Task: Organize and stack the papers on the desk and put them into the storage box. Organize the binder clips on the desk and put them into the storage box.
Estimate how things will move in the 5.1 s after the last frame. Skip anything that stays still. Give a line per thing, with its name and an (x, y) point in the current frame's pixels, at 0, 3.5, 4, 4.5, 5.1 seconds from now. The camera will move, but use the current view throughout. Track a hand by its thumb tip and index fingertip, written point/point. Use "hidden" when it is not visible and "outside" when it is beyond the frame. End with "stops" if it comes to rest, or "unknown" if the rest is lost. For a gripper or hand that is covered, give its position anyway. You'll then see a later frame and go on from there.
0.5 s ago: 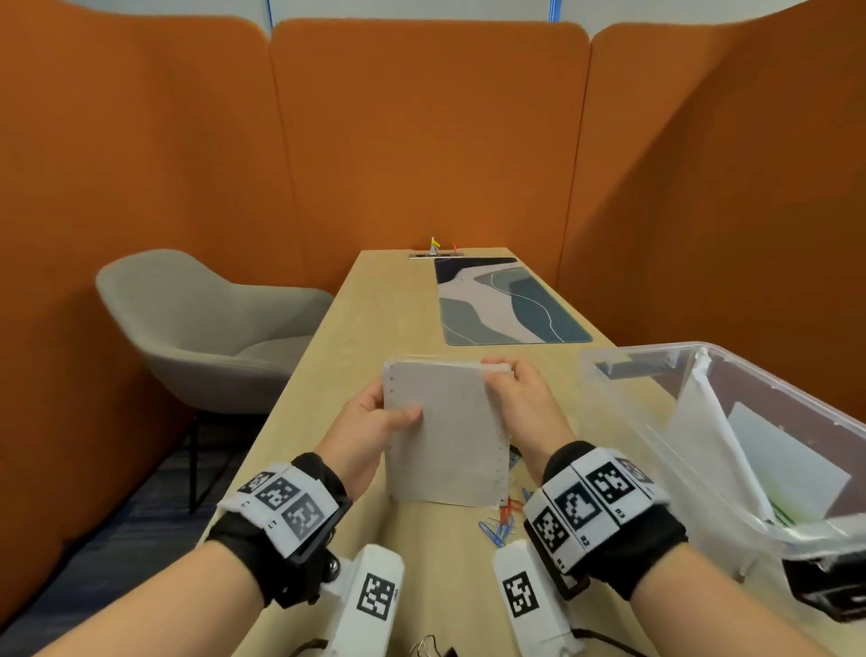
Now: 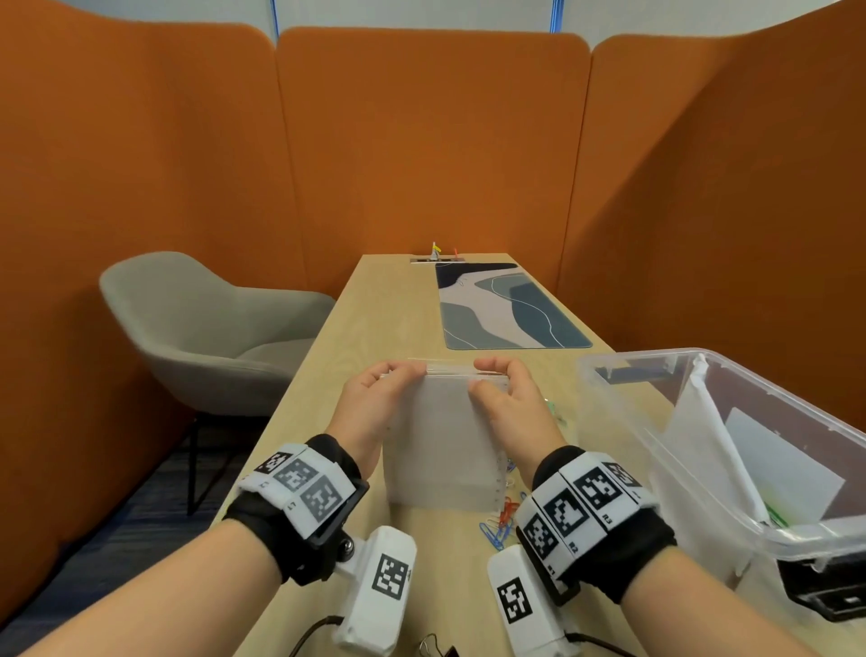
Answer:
stack of white punched paper: (444, 440) hidden (667, 444) stops
black binder clip: hidden hidden hidden (283, 540) (341, 520)

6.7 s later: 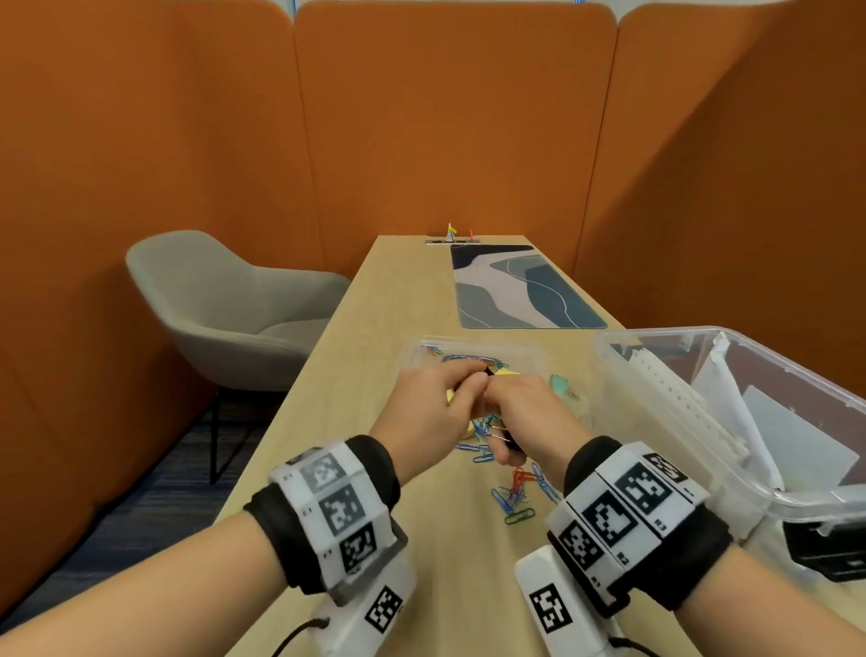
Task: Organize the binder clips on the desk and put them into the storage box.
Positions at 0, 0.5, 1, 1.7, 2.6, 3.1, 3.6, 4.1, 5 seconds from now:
black binder clip: (452, 407) (470, 428) (478, 425) (466, 423) (455, 417) (463, 406) (474, 413) (467, 392) (498, 357)
black binder clip: (510, 439) hidden hidden (533, 415) (539, 433) (531, 401) (521, 401) (503, 374) (549, 318)
left hand: (484, 370)/(495, 361) (471, 371)/(489, 378) (480, 409)/(489, 392) (503, 408)/(516, 404) (506, 379)/(512, 390) (502, 361)/(483, 366) (523, 384)/(517, 396) (499, 365)/(494, 372) (568, 328)/(557, 334)
right hand: (489, 393)/(466, 408) (485, 384)/(479, 393) (479, 393)/(478, 407) (511, 359)/(489, 366) (510, 357)/(501, 386) (513, 362)/(515, 373) (516, 342)/(492, 372) (533, 357)/(529, 353) (559, 318)/(554, 316)

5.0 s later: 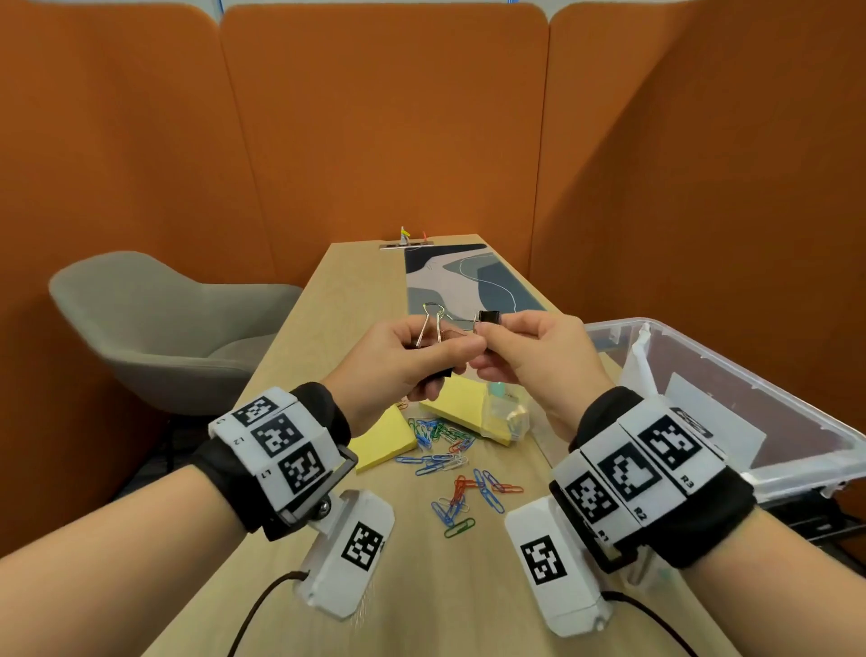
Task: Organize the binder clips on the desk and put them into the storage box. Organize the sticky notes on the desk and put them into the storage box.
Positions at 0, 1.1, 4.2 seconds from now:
black binder clip: (434, 366) (480, 347) hidden
black binder clip: (489, 320) (501, 335) hidden
left hand: (477, 339)/(475, 344) (461, 308)/(473, 298) unknown
right hand: (475, 327)/(473, 325) (493, 336)/(486, 334) unknown

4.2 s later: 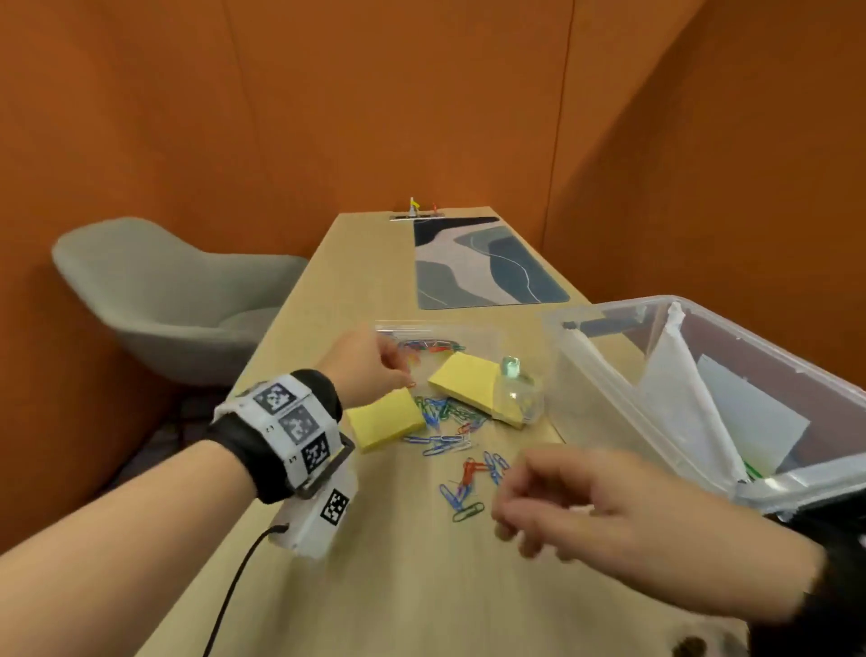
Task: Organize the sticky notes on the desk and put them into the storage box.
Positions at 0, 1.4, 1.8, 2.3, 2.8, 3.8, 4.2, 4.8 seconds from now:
yellow sticky note pad: (386, 419) (344, 379) (325, 323) (394, 384) (425, 377) hidden hidden hidden
yellow sticky note pad: (476, 385) (411, 376) (426, 366) (426, 391) (432, 383) hidden hidden hidden

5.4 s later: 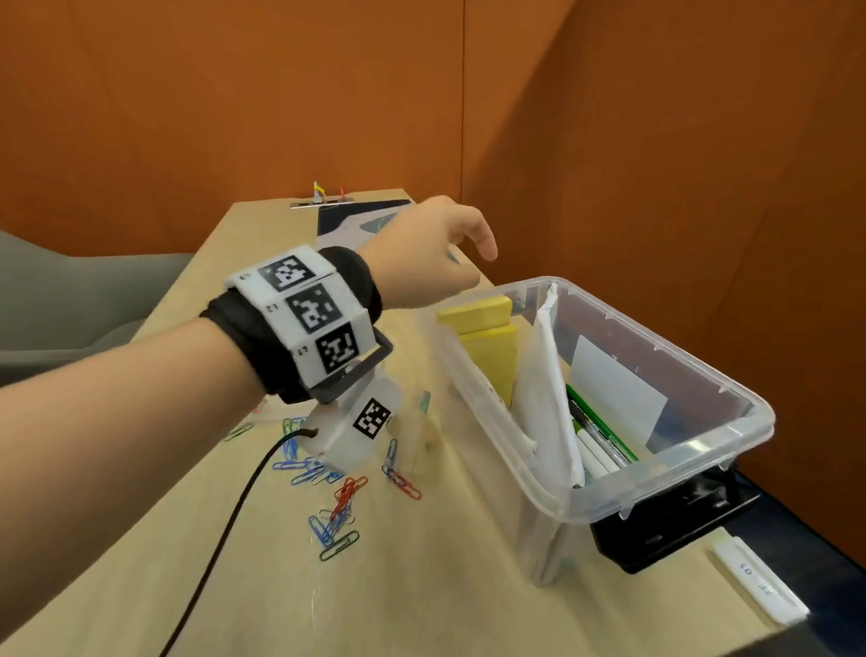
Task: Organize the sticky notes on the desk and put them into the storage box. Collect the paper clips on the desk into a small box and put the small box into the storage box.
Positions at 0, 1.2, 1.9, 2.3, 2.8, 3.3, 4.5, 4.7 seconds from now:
clear lid with handle: (275, 390) (275, 390) (271, 405) (197, 394) (182, 329) (191, 300) (192, 368) (192, 376)
small clear plastic box: (417, 427) hidden (370, 454) (361, 440) (367, 424) (373, 388) (356, 380) (357, 384)
bunch of colored paper clips: (201, 389) (201, 389) (226, 412) (144, 401) (258, 498) stops

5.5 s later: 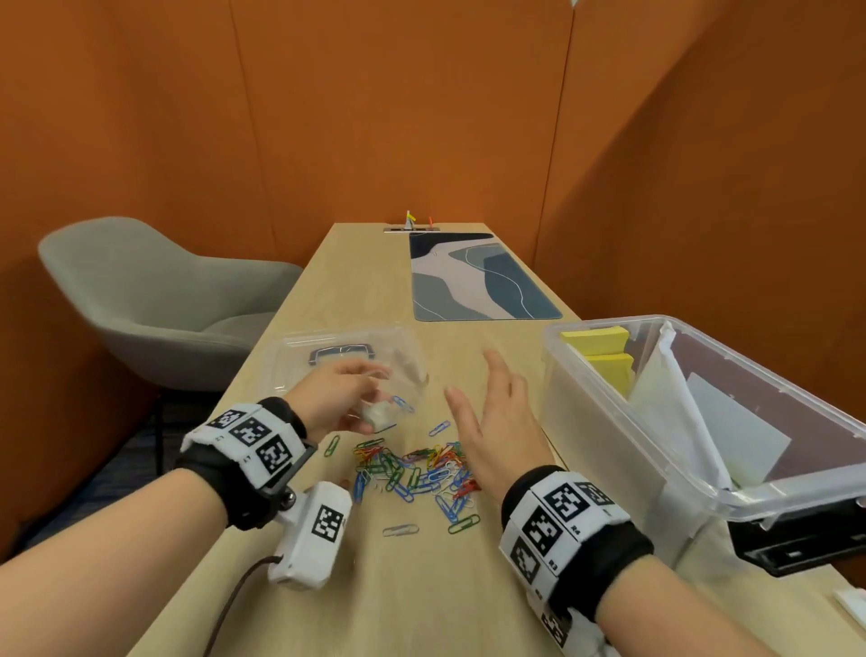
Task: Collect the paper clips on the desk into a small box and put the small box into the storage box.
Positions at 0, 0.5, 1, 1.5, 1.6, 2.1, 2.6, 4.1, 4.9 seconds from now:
small clear plastic box: (390, 396) (349, 399) (330, 411) (354, 409) (354, 407) (407, 394) (452, 378) (457, 398) (437, 389)
bunch of colored paper clips: (401, 469) (401, 469) (401, 469) (401, 469) (401, 469) (401, 469) (401, 469) (388, 462) (421, 407)
left hand: (375, 383)/(395, 376) (336, 389)/(348, 392) (310, 391)/(327, 388) (332, 373)/(347, 368) (337, 374)/(350, 372) (398, 382)/(414, 383) (429, 345)/(448, 358) (396, 481)/(408, 466) (306, 514)/(311, 463)
right hand: (449, 386)/(479, 347) (436, 448)/(498, 435) (486, 497)/(505, 472) (502, 481)/(520, 461) (480, 468)/(485, 469) (410, 406)/(416, 402) (462, 368)/(471, 336) (426, 435)/(478, 359) (411, 417)/(462, 349)

